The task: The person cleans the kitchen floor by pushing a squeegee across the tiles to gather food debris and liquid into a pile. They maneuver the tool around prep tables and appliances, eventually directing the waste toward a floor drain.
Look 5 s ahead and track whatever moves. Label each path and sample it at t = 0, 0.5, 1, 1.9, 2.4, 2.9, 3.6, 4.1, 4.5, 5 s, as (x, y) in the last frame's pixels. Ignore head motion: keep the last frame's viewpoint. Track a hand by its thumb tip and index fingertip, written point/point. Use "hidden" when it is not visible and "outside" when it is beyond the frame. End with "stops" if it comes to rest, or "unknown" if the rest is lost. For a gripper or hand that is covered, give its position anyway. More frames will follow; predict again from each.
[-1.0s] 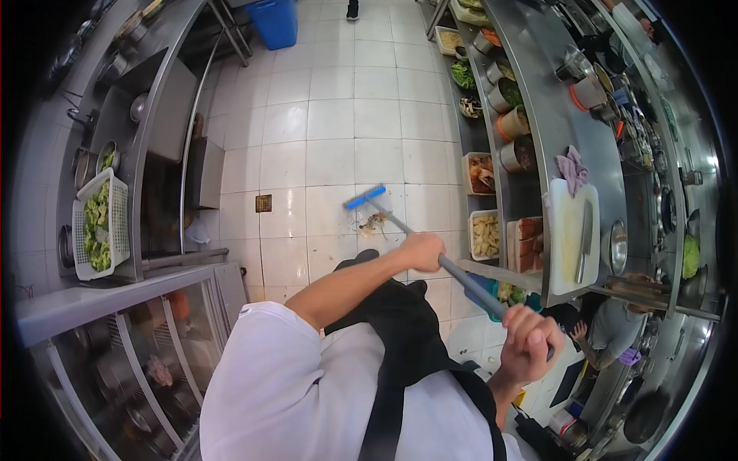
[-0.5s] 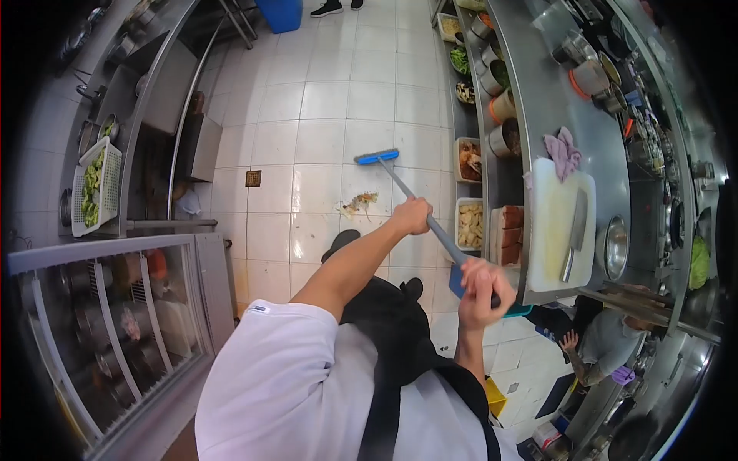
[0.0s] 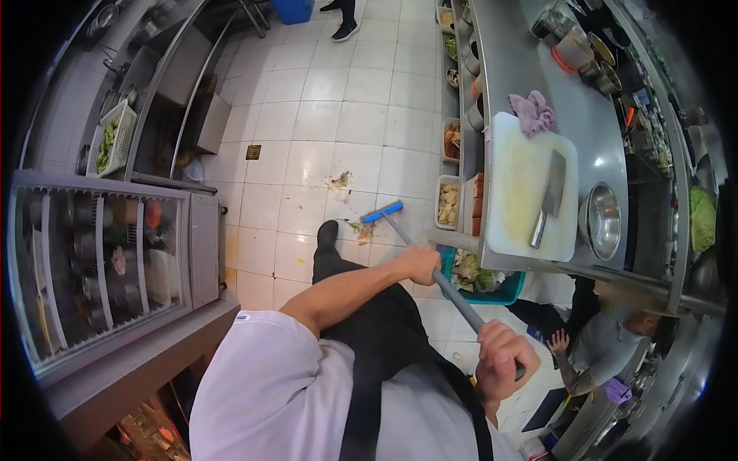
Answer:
blue floor squeegee with grey handle: (424, 263) (418, 241) (362, 287) (371, 314) (382, 297) (321, 266) (321, 301) (270, 252) (301, 270) (275, 288)
pile of food scraps: (340, 182) (340, 182) (340, 182) (340, 182) (340, 182) (340, 182) (342, 250) (339, 254) stops
left hand: (429, 279)/(428, 277) (435, 256)/(436, 245) (403, 288)/(404, 281) (402, 316)/(407, 309) (424, 294)/(423, 284) (377, 248)/(375, 238) (368, 300)/(368, 291) (319, 235)/(314, 224) (342, 260)/(341, 251) (331, 267)/(324, 267)
right hand: (504, 353)/(497, 361) (474, 295)/(468, 313) (392, 404)/(392, 412) (404, 428)/(398, 433) (455, 423)/(436, 424) (360, 437)/(363, 433) (330, 404)/(342, 410) (274, 329)/(285, 344) (304, 340)/(313, 350) (261, 382)/(278, 384)

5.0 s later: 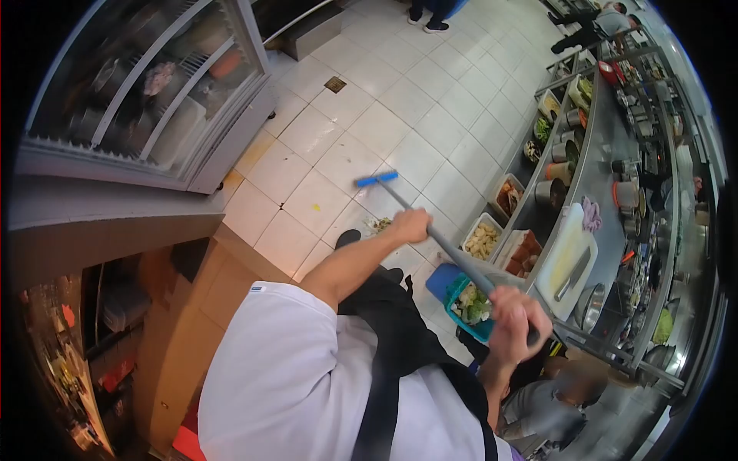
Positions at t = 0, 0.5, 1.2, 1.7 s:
blue floor squeegee with grey handle: (421, 224) (399, 225) (315, 167) (367, 221)
left hand: (433, 234)/(422, 230) (410, 240)/(407, 233) (333, 180)/(329, 169) (392, 235)/(386, 230)
right hand: (519, 308)/(508, 317) (484, 286)/(477, 302) (358, 209)/(366, 226) (453, 266)/(457, 289)

